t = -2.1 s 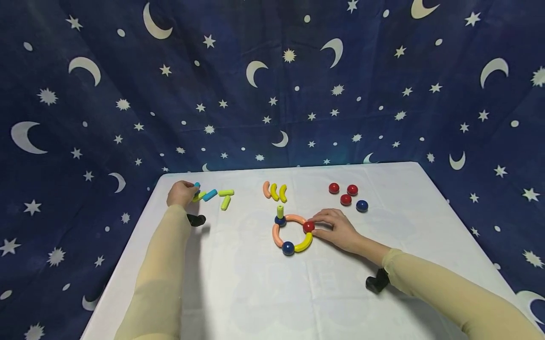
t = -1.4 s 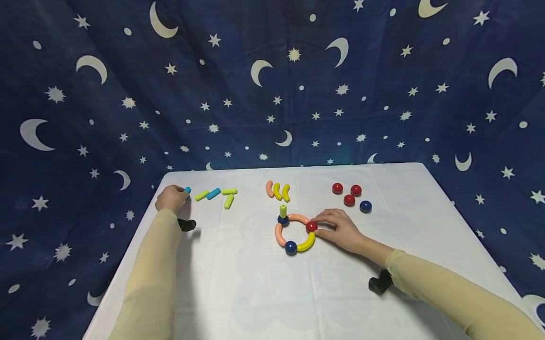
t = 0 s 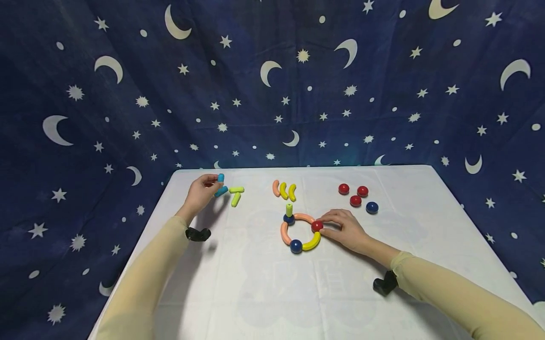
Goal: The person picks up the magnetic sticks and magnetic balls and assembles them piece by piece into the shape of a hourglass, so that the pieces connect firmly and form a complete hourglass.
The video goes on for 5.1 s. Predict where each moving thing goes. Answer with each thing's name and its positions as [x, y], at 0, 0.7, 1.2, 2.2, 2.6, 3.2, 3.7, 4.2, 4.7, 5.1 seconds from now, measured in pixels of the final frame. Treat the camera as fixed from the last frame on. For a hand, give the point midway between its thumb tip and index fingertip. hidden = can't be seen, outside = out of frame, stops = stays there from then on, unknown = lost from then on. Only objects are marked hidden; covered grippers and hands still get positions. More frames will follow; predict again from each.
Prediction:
blue magnetic stick: [221, 179] [271, 216] [290, 233] [294, 238] [295, 238] [290, 232] [287, 227] [285, 223] [280, 219] [280, 219]
lime green magnetic stick: [290, 210] [290, 210] [290, 210] [290, 210] [290, 210] [291, 205] [295, 204] [300, 203] stops
left hand: [221, 180] [274, 218] [292, 236] [297, 243] [296, 249] [291, 243] [290, 239] [287, 233] [284, 229] [282, 231]
right hand: [321, 227] [321, 227] [321, 227] [321, 227] [321, 227] [320, 228] [322, 233] [321, 237] [318, 241] [323, 218]

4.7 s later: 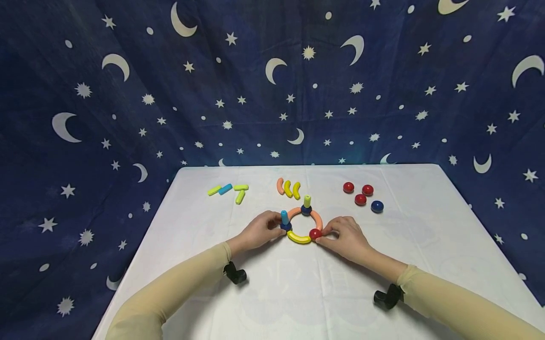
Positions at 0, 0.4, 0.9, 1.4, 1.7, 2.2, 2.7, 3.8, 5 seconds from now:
blue magnetic stick: [284, 217] [284, 217] [284, 218] [284, 212] [287, 209] [293, 205] stops
lime green magnetic stick: [307, 201] [306, 200] [306, 200] [313, 206] [317, 213] [316, 223] stops
left hand: [288, 227] [286, 229] [286, 229] [284, 222] [286, 219] [291, 213] [285, 208] [212, 185] [203, 193]
right hand: [322, 239] [327, 217] [313, 206] [318, 212] [322, 220] [322, 231] stops

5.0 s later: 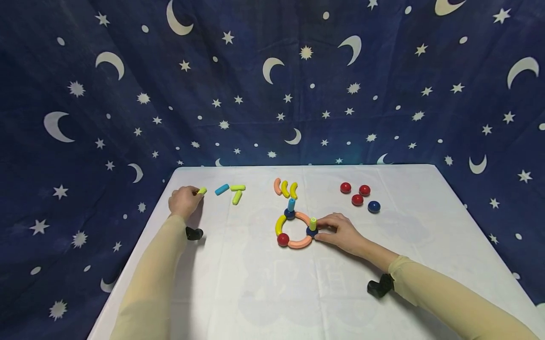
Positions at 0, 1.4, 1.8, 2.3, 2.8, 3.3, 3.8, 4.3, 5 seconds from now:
lime green magnetic stick: [200, 192] [252, 202] [273, 218] [281, 228] stops
left hand: [200, 193] [253, 204] [274, 220] [284, 230] stops
right hand: [315, 231] [315, 231] [316, 231] [316, 231] [316, 231] [316, 230] [325, 227] [366, 198] [380, 205]

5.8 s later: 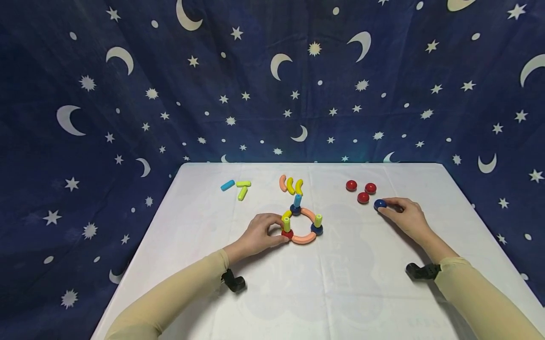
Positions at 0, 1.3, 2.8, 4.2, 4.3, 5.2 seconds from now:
blue magnetic stick: [297, 201] [308, 196] hidden [309, 195] stops
lime green magnetic stick: [286, 225] [284, 208] stops
dark blue magnetic ball: [380, 205] [381, 192] [288, 194] stops
left hand: [288, 236] [285, 216] [285, 216] [287, 204] stops
right hand: [386, 205] [385, 193] [291, 194] [288, 196] [288, 196] [312, 193]

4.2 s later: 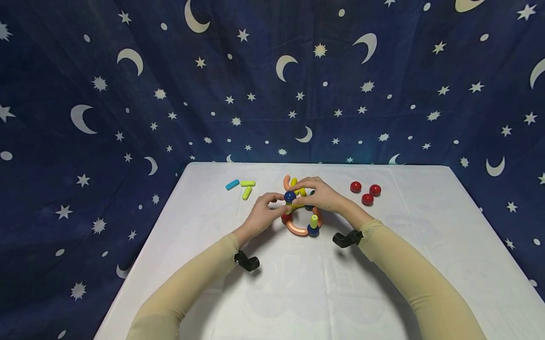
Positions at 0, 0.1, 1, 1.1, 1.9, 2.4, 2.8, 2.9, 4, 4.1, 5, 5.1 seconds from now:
blue magnetic stick: [313, 195] [313, 195] [313, 195] [312, 197] [304, 198] [305, 199] [305, 200] [299, 205] stops
lime green magnetic stick: [289, 207] [289, 207] [289, 207] [289, 207] [291, 207] [292, 207] [293, 207] [292, 207] [294, 218] [296, 220] stops
lime green magnetic stick: [314, 221] [314, 221] [314, 221] [314, 221] [314, 221] [314, 221] [314, 221] [314, 221] [320, 214] [321, 211] [315, 209] [313, 210]
dark blue magnetic ball: [290, 196] [290, 197] [290, 197] [290, 197] [295, 197] [297, 196] [297, 196] [298, 197] [295, 204] [296, 206] stops
left hand: [290, 204] [291, 203] [291, 204] [291, 204] [295, 204] [296, 203] [297, 204] [297, 205] [291, 230] [294, 232] [302, 209] [303, 209]
right hand: [292, 196] [292, 196] [316, 194] [315, 195] [303, 200] [302, 201] [304, 199] [308, 198] [325, 220] [326, 217] [317, 213] [315, 213]

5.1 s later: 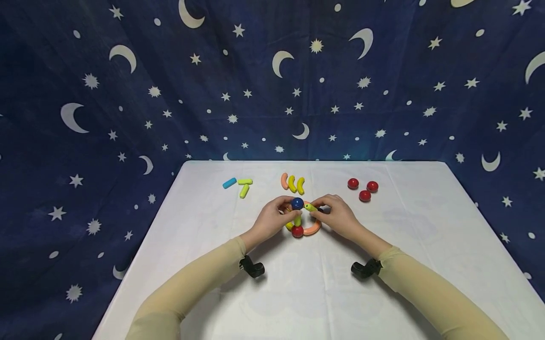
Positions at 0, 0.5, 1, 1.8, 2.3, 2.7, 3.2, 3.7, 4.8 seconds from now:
left hand: [300, 207] [304, 207] [304, 208] [266, 200] [235, 181] [231, 180] [223, 182] [226, 181] [227, 185]
right hand: [312, 211] [312, 210] [312, 210] [320, 213] stops

